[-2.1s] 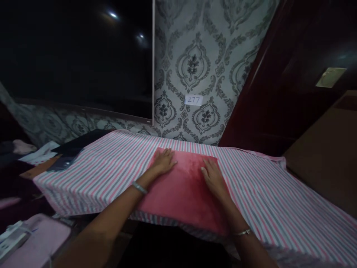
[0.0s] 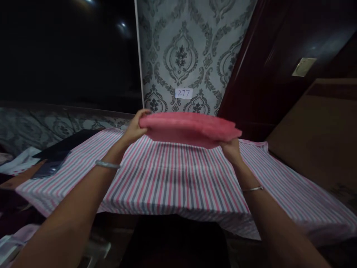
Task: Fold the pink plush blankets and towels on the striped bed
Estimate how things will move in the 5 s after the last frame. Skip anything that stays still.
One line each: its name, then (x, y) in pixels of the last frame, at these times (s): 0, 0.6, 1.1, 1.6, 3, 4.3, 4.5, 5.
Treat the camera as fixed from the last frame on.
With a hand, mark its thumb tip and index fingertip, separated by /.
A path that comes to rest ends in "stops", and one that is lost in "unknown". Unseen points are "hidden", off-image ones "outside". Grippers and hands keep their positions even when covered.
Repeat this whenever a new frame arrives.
pink plush towel: (189, 129) (183, 166) (179, 166) stops
left hand: (149, 129)/(150, 116) (155, 163)/(160, 159) (171, 177)/(168, 162) (186, 188)/(188, 173) (183, 156)/(180, 149) (184, 149)/(183, 146) (173, 146)/(171, 145) (172, 141)/(169, 137)
right hand: (215, 139)/(218, 132) (214, 168)/(211, 159) (188, 179)/(190, 167) (187, 163)/(184, 155) (189, 153)/(188, 149) (192, 151)/(193, 149) (192, 150)/(192, 148) (199, 144)/(200, 138)

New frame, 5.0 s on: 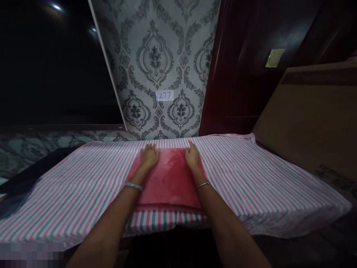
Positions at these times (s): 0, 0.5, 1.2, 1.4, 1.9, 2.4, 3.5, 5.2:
pink plush towel: (168, 177) (168, 177) (168, 177) (168, 177) (168, 177) (168, 177) (168, 177) (168, 192)
left hand: (158, 149)/(155, 144) (183, 168)/(178, 159) (149, 177)/(145, 169) (164, 174)/(163, 164) (168, 176)/(168, 166) (169, 178)/(167, 166) (145, 173)/(142, 165) (133, 175)/(135, 167)
right hand: (187, 148)/(188, 141) (194, 152)/(194, 147) unknown

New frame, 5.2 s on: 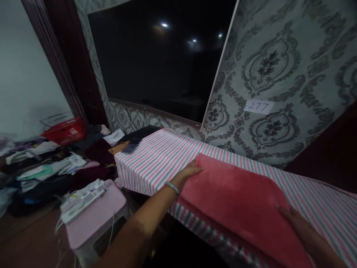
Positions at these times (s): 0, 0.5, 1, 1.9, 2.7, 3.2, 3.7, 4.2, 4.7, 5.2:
pink plush towel: (237, 205) (229, 192) (225, 183) (225, 183) (225, 183) (225, 183) (226, 183) (227, 184) (224, 182) (223, 182)
left hand: (206, 167)/(203, 161) (198, 162)/(194, 153) (212, 161)/(206, 154) (209, 158)/(205, 152) (221, 162)/(221, 156) (261, 225)/(267, 210) (259, 205)/(255, 201) (258, 203)/(254, 200) (256, 200)/(250, 198) (257, 199)/(250, 197)

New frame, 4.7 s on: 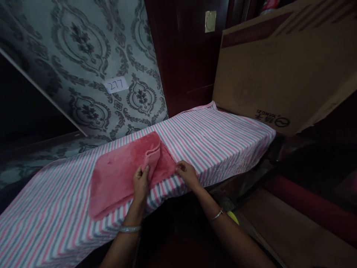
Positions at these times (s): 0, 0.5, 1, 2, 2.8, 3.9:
pink plush towel: (128, 174) (129, 174) (128, 174) (135, 170) (146, 172) (149, 174)
left hand: (149, 166)/(150, 166) (148, 166)/(149, 165) (156, 169)/(155, 165) (101, 194)/(97, 190) (109, 200)/(106, 193) (102, 193)/(105, 190)
right hand: (176, 169)/(175, 167) (172, 161)/(171, 155) (167, 160)/(163, 155) (164, 161)/(165, 152) unknown

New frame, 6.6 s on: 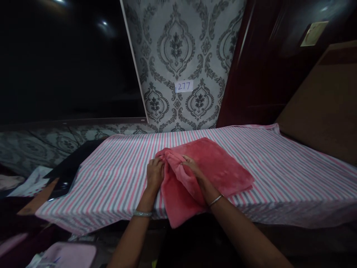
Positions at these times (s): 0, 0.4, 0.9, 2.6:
left hand: (165, 165)/(167, 165) (166, 167)/(169, 164) (153, 164)/(155, 162) unknown
right hand: (182, 163)/(179, 158) (182, 160)/(179, 153) (165, 170)/(161, 163) (188, 197)/(172, 180)

